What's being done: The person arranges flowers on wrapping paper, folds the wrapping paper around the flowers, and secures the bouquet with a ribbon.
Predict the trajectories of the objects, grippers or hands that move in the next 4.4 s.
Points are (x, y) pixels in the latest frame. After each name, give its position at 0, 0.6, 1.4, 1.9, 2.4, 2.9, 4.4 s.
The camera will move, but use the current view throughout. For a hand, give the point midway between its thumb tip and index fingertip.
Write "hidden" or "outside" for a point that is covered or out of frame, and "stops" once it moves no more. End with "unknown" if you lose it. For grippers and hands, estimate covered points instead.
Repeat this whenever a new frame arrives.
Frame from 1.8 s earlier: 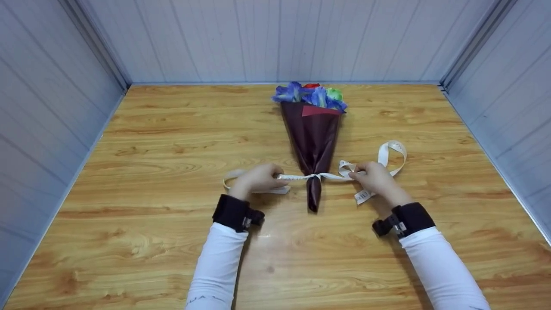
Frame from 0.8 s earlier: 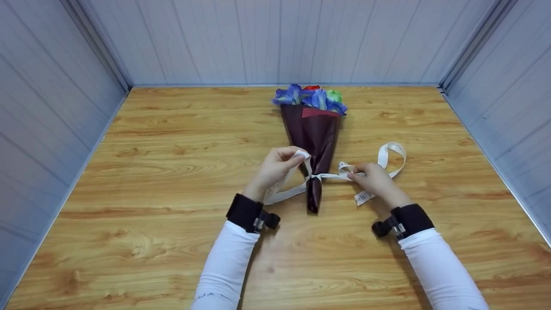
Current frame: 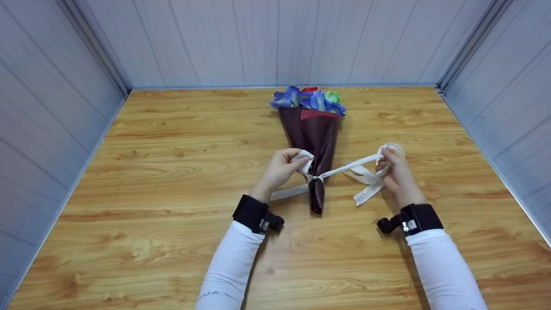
white printed ribbon: (324, 177) (326, 175) (311, 167) (318, 170) (312, 168) stops
left hand: (306, 156) (310, 160) (309, 159) (311, 162) (301, 152) (296, 162) (301, 148)
right hand: (379, 148) (346, 130) (306, 161) (314, 154) (313, 158) stops

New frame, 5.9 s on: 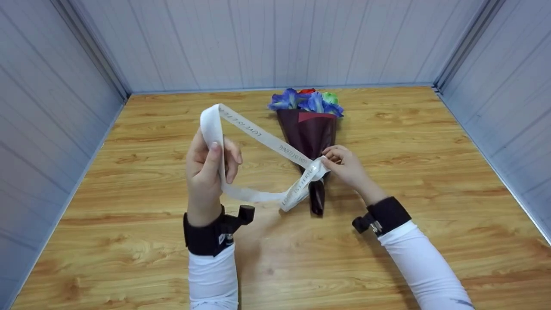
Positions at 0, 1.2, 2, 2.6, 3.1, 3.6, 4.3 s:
white printed ribbon: (293, 155) (294, 183) (291, 186) (295, 202) (294, 197) (291, 195) (301, 185)
left hand: (219, 136) (334, 218) (340, 204) (318, 157) (312, 155) stops
right hand: (320, 160) (320, 154) (320, 156) (317, 159) (313, 169) (297, 202) (315, 178)

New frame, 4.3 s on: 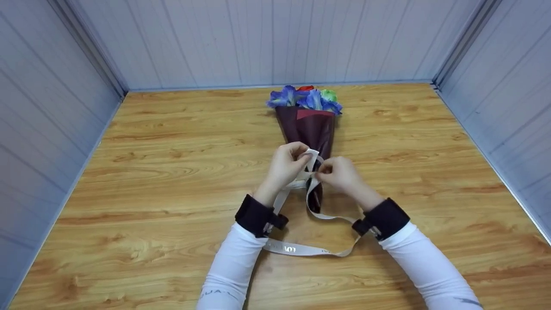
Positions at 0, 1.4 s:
right hand: (313, 176) (325, 158)

